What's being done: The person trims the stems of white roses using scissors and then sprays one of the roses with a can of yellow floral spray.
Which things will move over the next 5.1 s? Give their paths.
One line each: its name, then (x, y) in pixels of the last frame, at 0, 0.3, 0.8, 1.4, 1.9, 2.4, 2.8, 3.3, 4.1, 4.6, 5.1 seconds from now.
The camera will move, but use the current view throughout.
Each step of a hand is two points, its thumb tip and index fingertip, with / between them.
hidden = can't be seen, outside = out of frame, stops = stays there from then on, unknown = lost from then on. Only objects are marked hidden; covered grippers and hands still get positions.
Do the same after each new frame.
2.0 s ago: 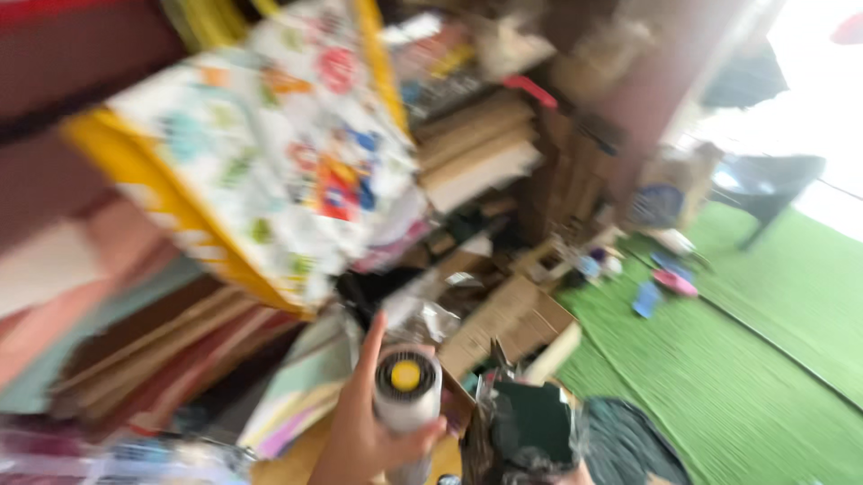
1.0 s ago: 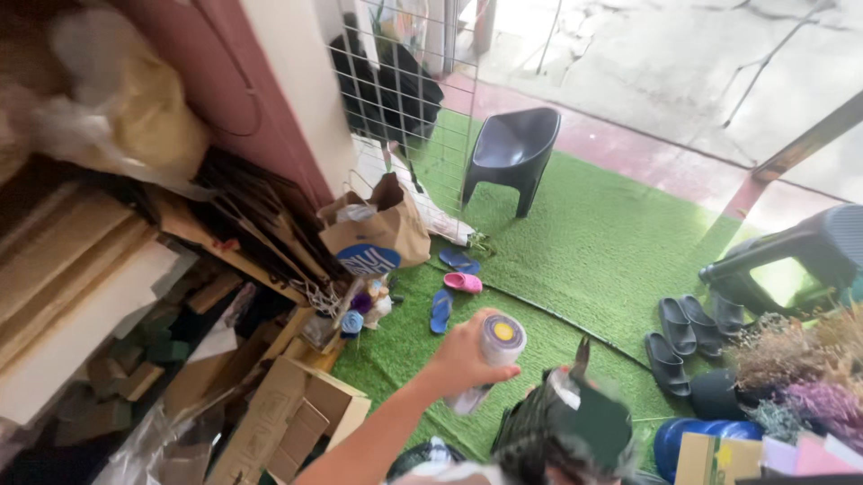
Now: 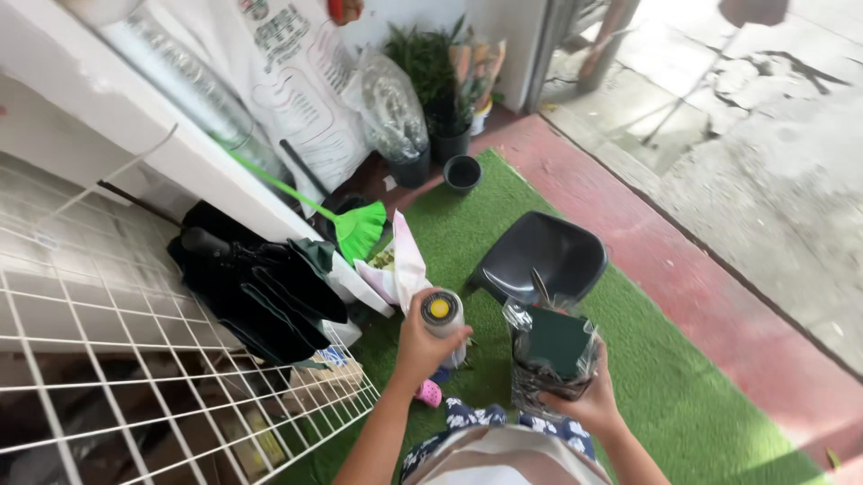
spray can with yellow nozzle: (444, 321) (404, 267) (380, 213) (352, 134) (385, 156) (409, 190) (426, 237) stops
plastic-wrapped green floral foam block: (552, 357) (546, 253) (480, 152) (435, 54) (429, 48) (429, 122) (420, 169) (440, 170) (440, 186) (432, 191) (426, 185)
red-handled scissors: (543, 295) (524, 205) (459, 109) (412, 11) (403, 12) (410, 103) (405, 155) (429, 154) (475, 151) (502, 207) (500, 198)
left hand: (467, 330)/(438, 292) (434, 263)/(388, 246) (412, 202)/(366, 195) (374, 125)/(335, 114) (402, 144)/(370, 143) (417, 184)/(397, 186) (433, 236)/(416, 231) (437, 230)/(418, 229) (456, 189)/(426, 185) (448, 194)/(418, 195) (439, 186)/(411, 188)
right hand: (541, 393)/(581, 330) (551, 289)/(565, 227) (484, 179)/(495, 129) (436, 84)/(446, 26) (425, 73)/(438, 26) (439, 139)/(432, 104) (434, 178)/(421, 151) (453, 182)/(442, 150) (484, 142)/(485, 147) (505, 199)/(506, 193) (470, 183)/(468, 180)

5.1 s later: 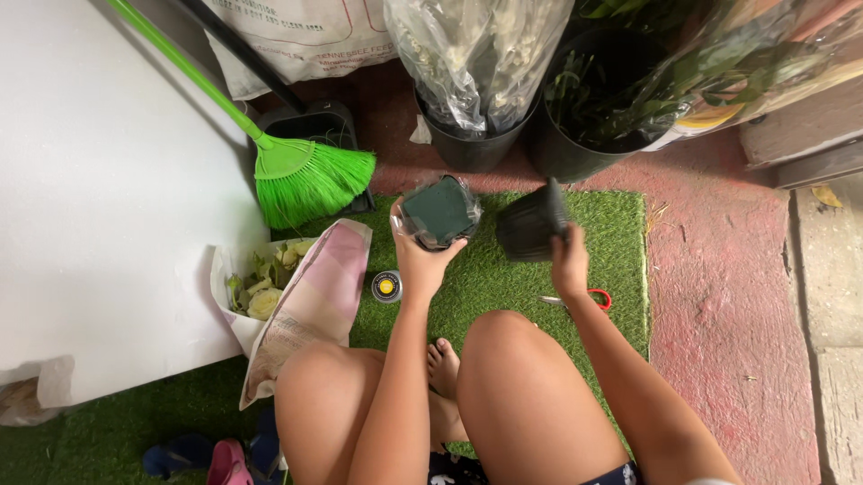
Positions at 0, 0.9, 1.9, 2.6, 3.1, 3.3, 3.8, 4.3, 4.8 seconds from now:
plastic-wrapped green floral foam block: (437, 213) (434, 204) (496, 229) (508, 226) (502, 230) stops
small black plastic pot: (531, 224) (476, 257) stops
pink and white wrapping paper: (302, 304) (302, 304) (302, 304) (302, 304) (302, 304) (302, 304) (302, 304) (306, 340) (309, 335)
left hand: (463, 238)/(400, 195) (471, 241)/(405, 180) (515, 270)/(471, 192) (518, 278)/(475, 185) (487, 280)/(444, 188) (384, 275)/(335, 196) (269, 363)/(230, 364) (305, 415)/(296, 408) (336, 413)/(280, 404)
right hand: (553, 237)/(556, 229) (519, 260)/(535, 238) (502, 268)/(521, 200) (516, 274)/(529, 197) (529, 278)/(532, 174) (563, 267)/(573, 160) (392, 362)/(364, 334) (316, 390)/(293, 360) (319, 360)/(310, 357)

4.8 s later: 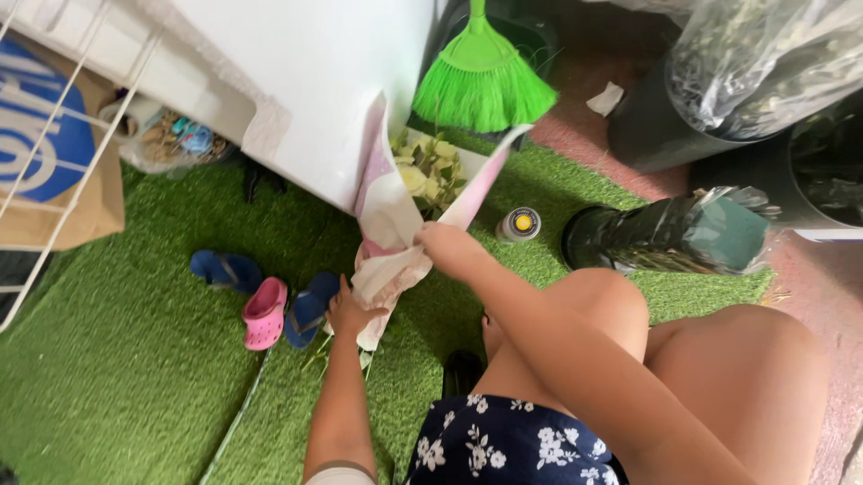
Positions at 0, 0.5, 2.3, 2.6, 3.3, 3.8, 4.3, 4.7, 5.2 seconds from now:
red-handled scissors: hidden hidden (793, 365) (771, 293) (352, 299) (384, 328) (390, 323) (388, 323) (379, 258)
pink and white wrapping paper: (402, 229) (412, 213) (451, 202) (437, 204) (437, 204) (431, 212) (434, 210) (434, 210) (429, 203)
left hand: (389, 310)/(340, 275) (404, 295)/(369, 284) (424, 265)/(421, 248) (490, 265)/(506, 250) (388, 313)/(379, 302) (398, 315)/(407, 328) (408, 319)/(409, 327) (407, 318)/(406, 330) (406, 265)/(385, 251)
right hand: (426, 254)/(417, 246) (436, 248)/(435, 252) (807, 360)/(779, 369) (799, 284)/(783, 254) (346, 303)/(353, 277) (417, 263)/(403, 247) (431, 248)/(424, 243) (438, 244)/(436, 247) (419, 244)/(399, 231)

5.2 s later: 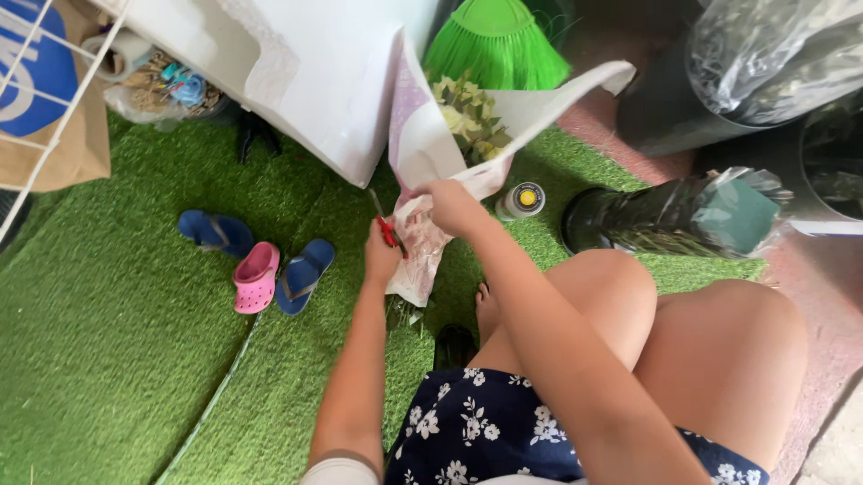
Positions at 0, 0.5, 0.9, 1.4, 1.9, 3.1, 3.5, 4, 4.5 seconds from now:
spray can with yellow nozzle: (522, 202) (522, 202) (553, 239) (565, 233) (588, 220) (527, 222) (526, 219) stops
red-handled scissors: (387, 228) (442, 256) (505, 260) (481, 265) (440, 231) (442, 229) (413, 232) (296, 260) (419, 215)
pink and white wrapping paper: (445, 172) (461, 185) (475, 203) (504, 198) (472, 196) (492, 189) stops
bunch of white roses: (469, 119) (469, 119) (469, 119) (469, 119) (469, 119) (469, 119) (469, 119) (469, 119) (441, 160)
left hand: (412, 237)/(391, 222) (462, 267)/(448, 263) (512, 279)/(500, 264) (476, 278)/(472, 266) (449, 248)/(434, 232) (444, 236)/(437, 225) (426, 245)/(415, 236) (308, 246)/(305, 254) (433, 222)/(426, 207)
right hand: (430, 215)/(410, 201) (529, 232)/(524, 168) (540, 256)/(555, 221) (585, 295)/(584, 262) (598, 256)/(602, 203) (520, 247)/(533, 213) (519, 242)/(532, 199) (536, 233)/(547, 190) (558, 235)/(541, 188)

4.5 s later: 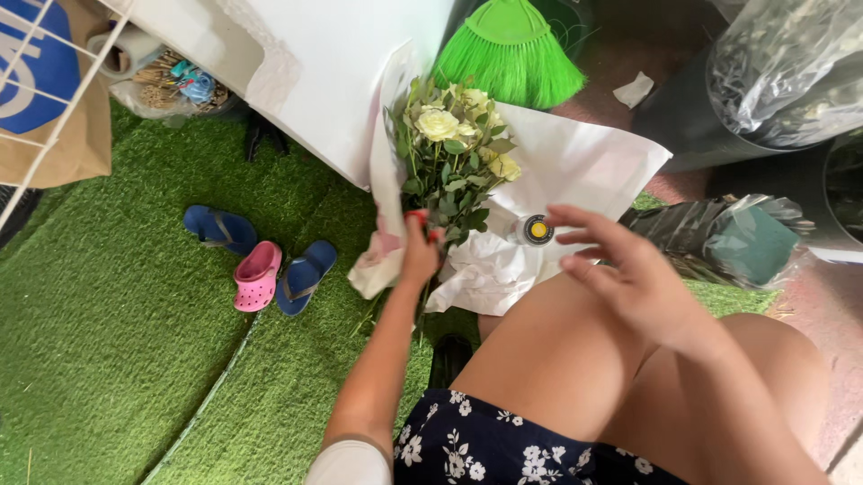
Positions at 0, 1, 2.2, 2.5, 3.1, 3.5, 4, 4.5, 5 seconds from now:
red-handled scissors: (425, 222) (432, 232) (402, 214) (416, 215) (485, 198) (438, 185) (463, 198) (484, 224) (479, 194)
bunch of white roses: (449, 168) (455, 176) (472, 193) stops
single white rose: hidden hidden (516, 155) (516, 155) (516, 155) (477, 131) (555, 160) (569, 210) (566, 183)
left hand: (438, 231)/(431, 215) (445, 238)/(433, 228) (407, 218)/(402, 222) (424, 226)/(413, 225) (491, 211)/(483, 205) (464, 187)/(449, 189) (512, 213)/(481, 205) (538, 235)/(514, 210) (520, 202)/(496, 195)
right hand: (565, 261)/(549, 210) (524, 268)/(520, 232) (529, 262)/(527, 229) (528, 262)/(525, 235) (531, 265)/(530, 264) (531, 262)/(525, 247) (527, 228)/(537, 194) (556, 208)/(559, 181) (545, 192)/(549, 169)

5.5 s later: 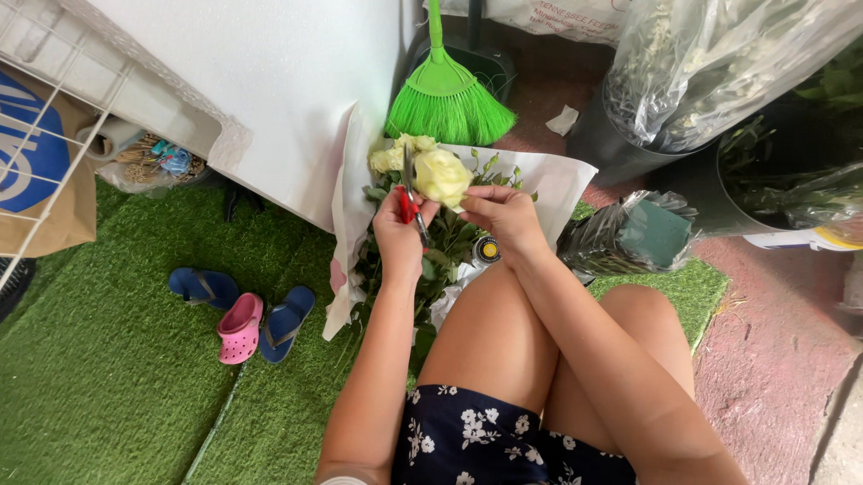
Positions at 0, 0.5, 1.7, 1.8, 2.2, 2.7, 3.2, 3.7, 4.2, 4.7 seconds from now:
red-handled scissors: (409, 201) (412, 200) (399, 196) (398, 194) (394, 194) (412, 194) (387, 190) (390, 218) (404, 184) (374, 206)
single white rose: (441, 176) (441, 175) (437, 173) (427, 170) (429, 173) (434, 172) (417, 161) (425, 225) (451, 158) (509, 98)
left hand: (441, 197)/(421, 202) (446, 203)/(428, 204) (433, 197)/(413, 200) (430, 195)/(409, 200) (430, 198)/(408, 201) (443, 199)/(424, 197) (419, 194)/(399, 196) (422, 239)/(406, 207) (448, 186)/(434, 176) (409, 200)/(394, 182)
right hand: (459, 201)/(465, 193) (451, 190)/(458, 183) (458, 192)/(461, 193) (453, 200)/(470, 180) (456, 184)/(457, 186) (437, 198)/(453, 180) (451, 190)/(463, 195) (432, 254)/(430, 223) (428, 238)/(438, 216) (457, 192)/(475, 189)

